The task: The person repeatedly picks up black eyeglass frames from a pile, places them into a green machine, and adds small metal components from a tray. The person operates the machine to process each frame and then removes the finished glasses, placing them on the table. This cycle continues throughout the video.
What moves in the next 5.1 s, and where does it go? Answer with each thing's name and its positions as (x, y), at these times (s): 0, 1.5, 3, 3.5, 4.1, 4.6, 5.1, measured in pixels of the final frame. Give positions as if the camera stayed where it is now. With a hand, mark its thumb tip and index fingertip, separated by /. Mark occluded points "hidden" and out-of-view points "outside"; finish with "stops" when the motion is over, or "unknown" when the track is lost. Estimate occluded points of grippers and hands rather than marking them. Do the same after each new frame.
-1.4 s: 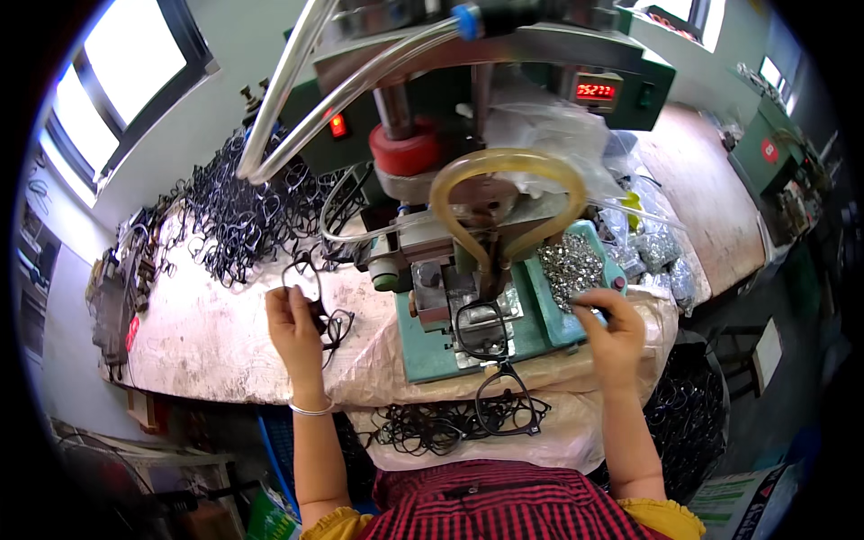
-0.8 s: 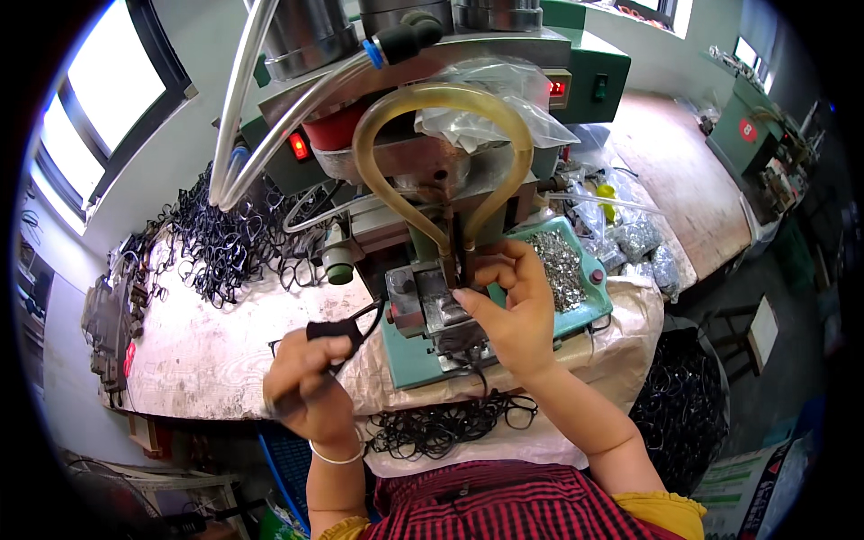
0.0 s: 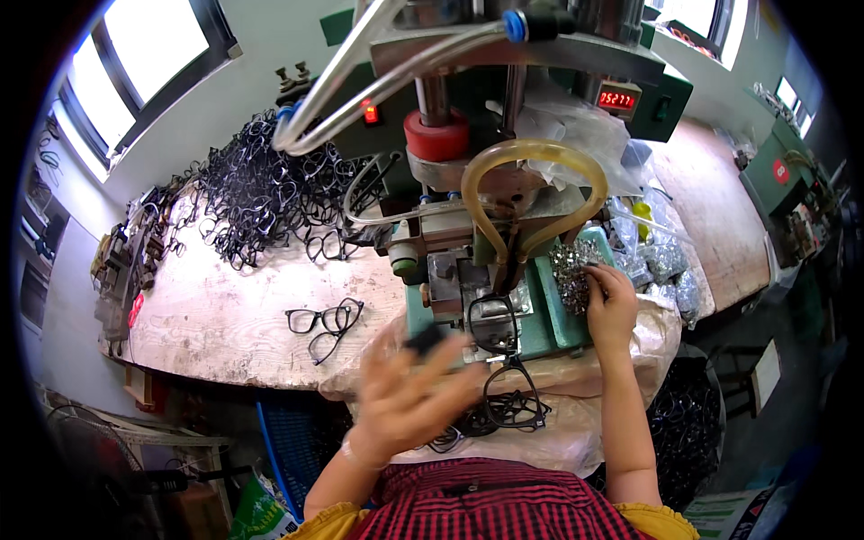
black eyeglass frame: (320, 319) (344, 293) (506, 361) (506, 361) hidden hidden hidden
black eyeglass frame: (331, 247) (331, 247) (342, 241) (311, 302) (323, 292) (265, 275) (197, 210)
pile of black eyeglass frames: (270, 192) (270, 192) (270, 192) (270, 192) (270, 192) (270, 192) (297, 174)
left hand: (472, 390)/(471, 369) (340, 301)/(341, 295) (354, 235)/(351, 231) (316, 296)/(320, 295) (325, 268)/(362, 269) (252, 263)/(271, 266) (199, 205)/(212, 203)
right hand: (590, 278)/(592, 271) (511, 287)/(537, 245) (581, 275)/(583, 266) (579, 305)/(583, 295) (511, 292)/(531, 251) (303, 275)/(297, 246) (405, 83)/(418, 78)

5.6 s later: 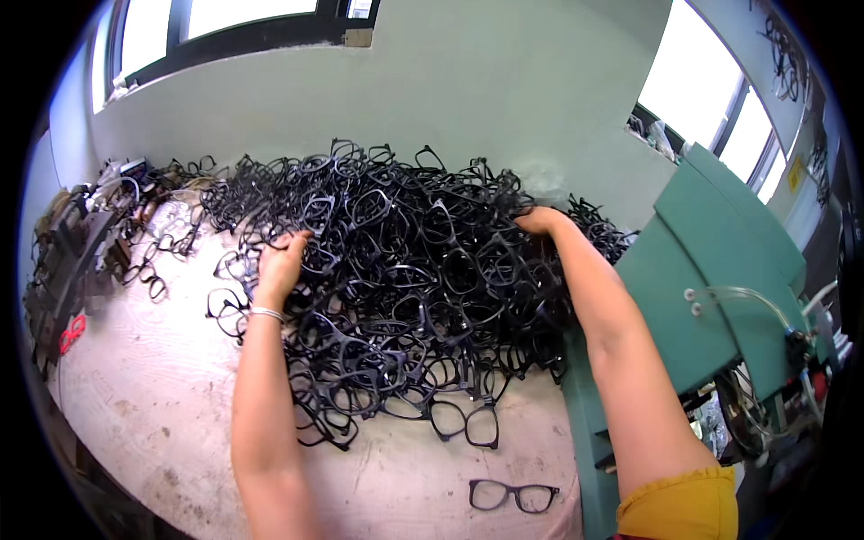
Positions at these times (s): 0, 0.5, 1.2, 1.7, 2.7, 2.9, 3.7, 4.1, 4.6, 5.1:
black eyeglass frame: (270, 256) (318, 360) (282, 509) outside hidden (777, 485) (766, 492) (768, 491) (711, 509) (710, 509)
pile of black eyeglass frames: (405, 277) (409, 337) (383, 363) (557, 445) stops
left hand: (294, 241)/(304, 238) (311, 348)/(310, 336) (277, 486)/(293, 460) outside (764, 513)/(755, 503) (779, 469)/(774, 454) (773, 470)/(772, 449) (774, 470)/(773, 449) (706, 502)/(705, 510) (706, 499)/(705, 506)
right hand: (515, 223)/(517, 217) (518, 244)/(520, 232) (524, 226)/(515, 221) outside (701, 468)/(699, 454) (701, 470)/(699, 458) (698, 470)/(698, 458) (706, 469)/(701, 457) (690, 461)/(697, 454) (701, 437)/(704, 433)

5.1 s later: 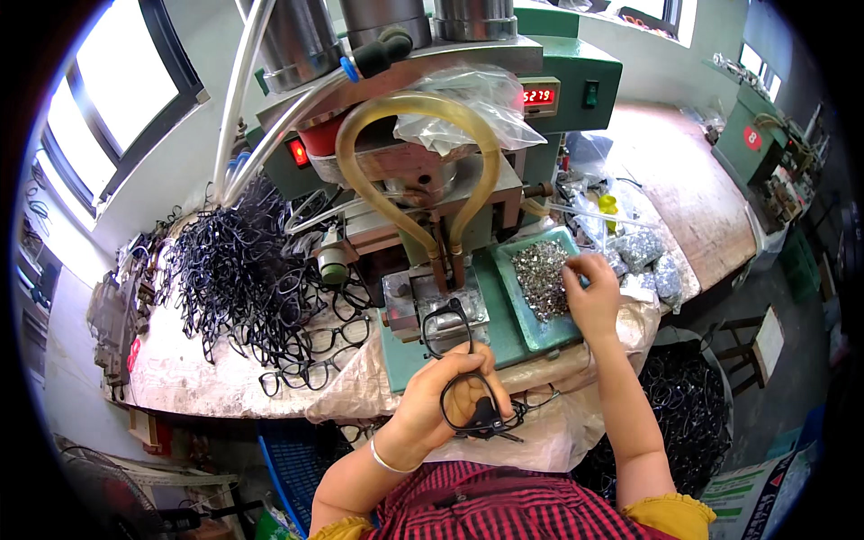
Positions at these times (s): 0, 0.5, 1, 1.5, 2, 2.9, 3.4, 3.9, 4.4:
black eyeglass frame: hidden hidden hidden (285, 278) (325, 372) (460, 368) (460, 368) (460, 368) hidden
black eyeglass frame: hidden hidden hidden hidden hidden hidden hidden (302, 317) (352, 388)
left hand: (471, 351)/(482, 365) (398, 396)/(413, 403) (328, 287)/(331, 274) (298, 291)/(297, 273) (308, 345)/(331, 349) (284, 394)/(281, 396) (261, 304)/(260, 297) (285, 302)/(302, 310) (325, 357)/(354, 370)
right hand: (563, 274)/(564, 269) (583, 279)/(582, 272) (527, 278)/(528, 270) (498, 297)/(499, 280) (456, 307)/(468, 262) (564, 292)/(560, 286) (568, 300)/(567, 290) (490, 294)/(491, 273) (456, 302)/(470, 258)

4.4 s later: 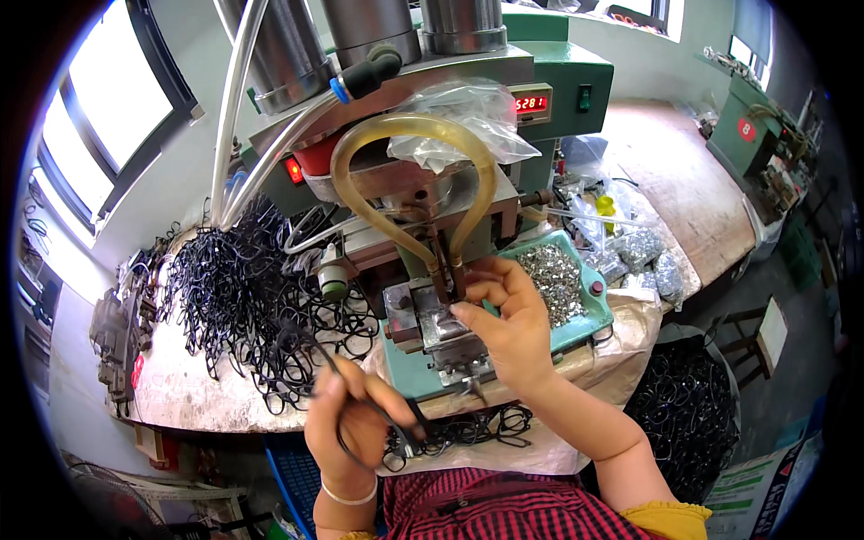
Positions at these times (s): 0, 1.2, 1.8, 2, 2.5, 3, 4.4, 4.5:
black eyeglass frame: hidden hidden (322, 330) (336, 366) (285, 319) (464, 372) (479, 380) (479, 380)
left hand: (331, 372)/(361, 384) (308, 389)/(303, 377) (311, 353)/(306, 342) (317, 351)/(329, 351) (288, 298)/(304, 293) (467, 361)/(483, 376) (264, 387)/(262, 377) (254, 383)/(254, 373)

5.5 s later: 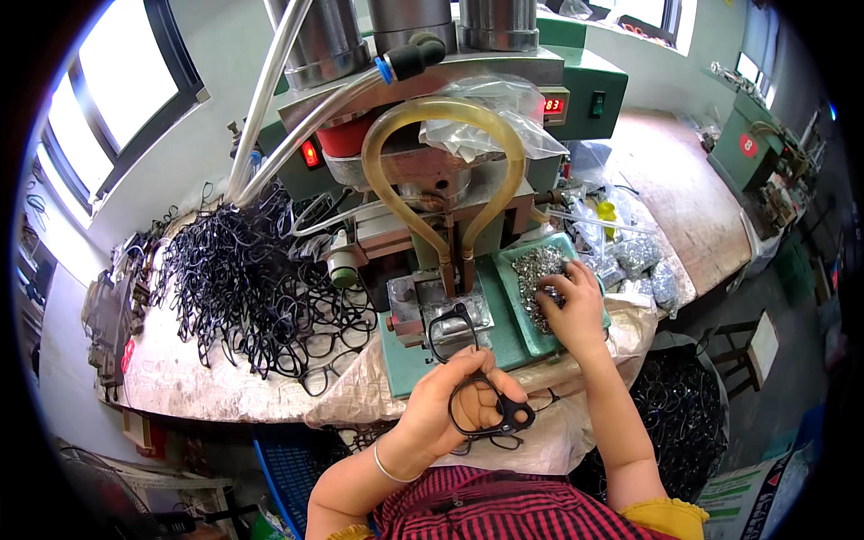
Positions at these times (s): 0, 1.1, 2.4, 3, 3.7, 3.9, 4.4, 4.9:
black eyeglass frame: (466, 370) (487, 367) hidden hidden hidden hidden hidden hidden
black eyeglass frame: hidden hidden hidden hidden hidden hidden (242, 350) (277, 353)
left hand: (472, 347)/(485, 368) (273, 323)/(269, 319) (467, 346)/(485, 365) (302, 407)/(302, 405) (275, 359)/(269, 359) (280, 367)/(274, 361) (249, 351)/(255, 342) (288, 357)/(298, 333)
right hand: (545, 296)/(549, 281) (552, 281)/(552, 275) (547, 294)/(550, 282) (573, 286)/(570, 277) (588, 317)/(588, 307) (521, 307)/(520, 291) (465, 301)/(476, 258) (449, 308)/(474, 262)

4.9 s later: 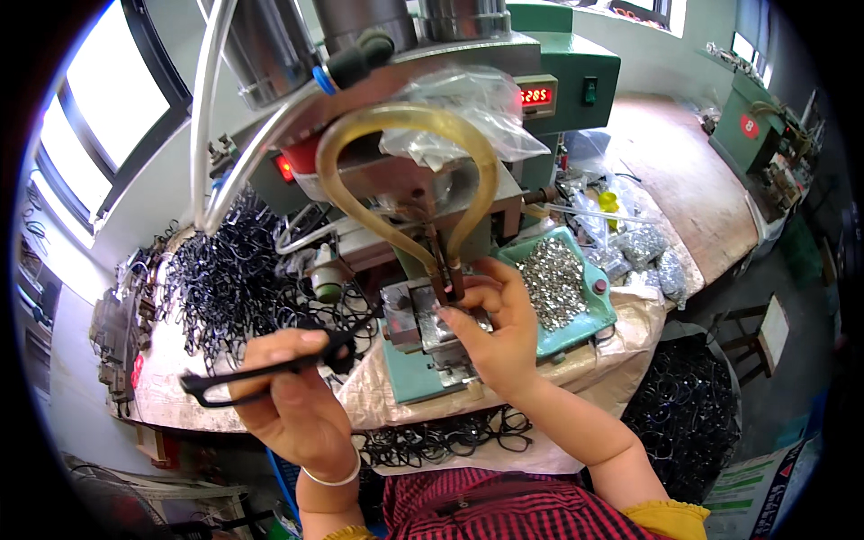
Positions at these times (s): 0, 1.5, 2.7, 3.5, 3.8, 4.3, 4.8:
black eyeglass frame: (277, 367) (511, 359) hidden hidden hidden hidden hidden
black eyeglass frame: hidden hidden (292, 370) (461, 397) (449, 389) stops
left hand: (277, 380)/(285, 356) (224, 384)/(218, 375) (289, 361)/(289, 346) (466, 395)/(480, 378) (375, 326)/(344, 307) (312, 324)/(297, 311) (328, 337)/(335, 328)
right hand: (447, 315)/(471, 266) (559, 275)/(559, 269) (464, 309)/(487, 257) (561, 289)/(565, 282) (579, 274)/(577, 269) (568, 292)/(567, 282) (534, 310)/(533, 295)

